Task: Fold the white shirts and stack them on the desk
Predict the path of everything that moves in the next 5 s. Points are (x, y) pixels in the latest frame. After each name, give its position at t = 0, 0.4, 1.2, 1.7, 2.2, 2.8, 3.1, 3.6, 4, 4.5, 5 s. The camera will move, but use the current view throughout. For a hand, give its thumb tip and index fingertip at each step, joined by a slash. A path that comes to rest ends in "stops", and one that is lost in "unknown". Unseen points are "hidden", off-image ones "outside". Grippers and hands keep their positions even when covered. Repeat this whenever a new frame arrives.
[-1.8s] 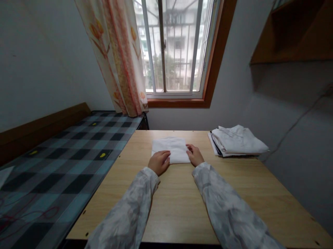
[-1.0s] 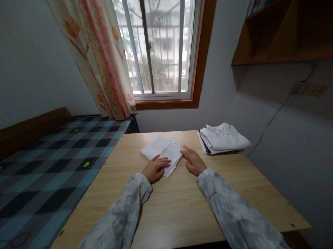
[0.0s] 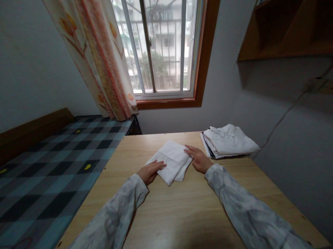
white collared shirt: (171, 162) (170, 162) (179, 163) (180, 165) (179, 163) (181, 163) (180, 164) (181, 164) (181, 163) (200, 141) (226, 139)
left hand: (158, 172)/(167, 168) (163, 181)/(166, 167) (165, 153)/(167, 154) (166, 153)/(162, 154) (161, 152)/(160, 156) (166, 153)/(166, 147) (178, 163)/(179, 152) (169, 158)/(164, 150) (166, 158)/(162, 150) stops
right hand: (194, 160)/(184, 151) (187, 161)/(182, 158) (190, 145)/(190, 142) (192, 151)/(194, 147) (193, 155)/(194, 155) (198, 153)/(197, 152) (183, 166)/(183, 154) (192, 167)/(198, 156) (193, 155)/(197, 148) (210, 129)/(209, 126) (238, 128)/(239, 130)

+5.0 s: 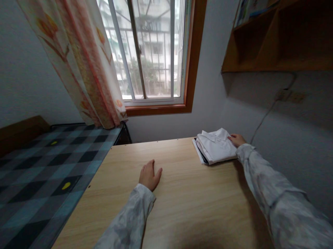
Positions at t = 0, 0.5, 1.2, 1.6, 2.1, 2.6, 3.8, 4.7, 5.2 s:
white collared shirt: (217, 145) (216, 143) (224, 145) (224, 145) (224, 145) (224, 145) (221, 143) (169, 177) (169, 176)
left hand: (160, 168)/(156, 160) (160, 168)/(156, 160) (162, 170)/(158, 162) (170, 178)/(168, 164) (174, 181)/(170, 166) (173, 181)/(169, 166) (163, 165)/(162, 164) (157, 163)/(158, 160) (161, 165)/(158, 155)
right hand: (227, 134)/(228, 136) (225, 133)/(227, 129) (202, 154)/(203, 142) (182, 173)/(180, 159) (179, 179)/(177, 165) (178, 179)/(177, 164) (219, 147)/(227, 146) (173, 169)/(173, 169) (178, 166)/(177, 166)

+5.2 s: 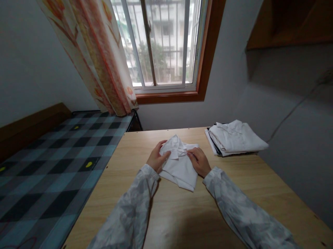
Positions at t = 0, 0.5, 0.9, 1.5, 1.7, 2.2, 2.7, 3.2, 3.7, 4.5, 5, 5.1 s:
white collared shirt: (179, 163) (164, 159) (156, 150) (159, 157) (157, 157) (163, 154) (177, 154) (189, 154) (190, 154) stops
left hand: (172, 153)/(169, 143) (155, 140)/(154, 134) (134, 134)/(131, 129) (123, 142)/(119, 138) (123, 143)/(119, 139) (120, 144)/(116, 139) unknown
right hand: (189, 154)/(187, 154) (185, 164)/(181, 155) unknown

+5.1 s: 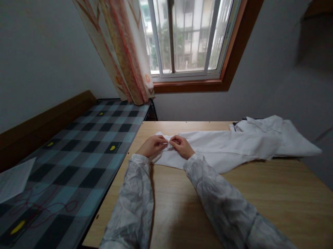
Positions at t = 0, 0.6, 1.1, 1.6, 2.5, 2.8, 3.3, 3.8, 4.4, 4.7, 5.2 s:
white collared shirt: (216, 149) (218, 149) (217, 148) (217, 148) (215, 147) (217, 147) (218, 147) (218, 146) (221, 147) (221, 147) (209, 151)
left hand: (168, 145)/(170, 146) (169, 142)/(172, 142) (169, 140)/(172, 139) (162, 135)/(163, 135) (179, 140)/(177, 145) (181, 144)/(178, 143) (183, 145)/(182, 144) (184, 147)/(184, 146) (178, 144)/(175, 143) (177, 144)/(175, 143) (198, 152)/(193, 153)
right hand: (169, 142)/(171, 144) (172, 140)/(174, 143) (172, 138)/(172, 142) (179, 131)/(179, 134) (181, 144)/(181, 144) (182, 143)/(181, 144) (183, 142)/(183, 143) (184, 141)/(184, 142) (192, 145)/(191, 145) stops

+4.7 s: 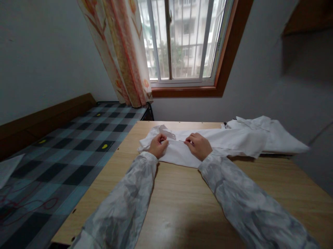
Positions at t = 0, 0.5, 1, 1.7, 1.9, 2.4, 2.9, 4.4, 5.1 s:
white collared shirt: (210, 144) (199, 149) (197, 149) (196, 150) (196, 150) (193, 149) (192, 149) (189, 150) (180, 146)
left hand: (167, 141)/(166, 141) (187, 149)/(182, 150) (184, 148)/(183, 150) (183, 148)/(182, 150) (184, 149)/(183, 150) (179, 147)/(178, 149) (177, 146)/(175, 148) (177, 145)/(176, 147) (191, 151)/(189, 152)
right hand: (185, 142)/(185, 144) (182, 142)/(184, 143) (183, 143)/(183, 146) (182, 143)/(184, 146) (182, 144)/(184, 147) (194, 138)/(194, 140) (197, 146)/(198, 148) (193, 143)/(194, 146) (186, 147)/(188, 150)

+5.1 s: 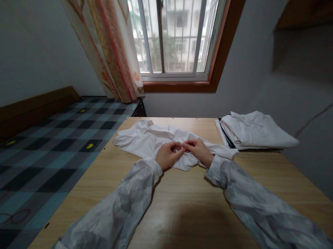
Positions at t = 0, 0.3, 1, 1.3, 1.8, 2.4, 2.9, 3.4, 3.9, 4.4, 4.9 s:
left hand: (186, 149)/(183, 150) (185, 150)/(185, 151) (172, 140)/(172, 142) (172, 142)/(170, 143) (171, 143)/(171, 142) (181, 150)/(181, 150) (180, 149)/(181, 146) (179, 149)/(181, 149) (185, 148)/(182, 148) (183, 148)/(182, 149) (182, 146)/(181, 146)
right hand: (180, 145)/(182, 148) (181, 144)/(183, 147) (190, 144)/(194, 144) (191, 145)/(191, 147) (189, 141)/(190, 144) (184, 142)/(184, 145) (183, 144)/(183, 146) (183, 144)/(183, 147) (183, 144)/(183, 147) (183, 144)/(184, 146) (194, 135)/(194, 137)

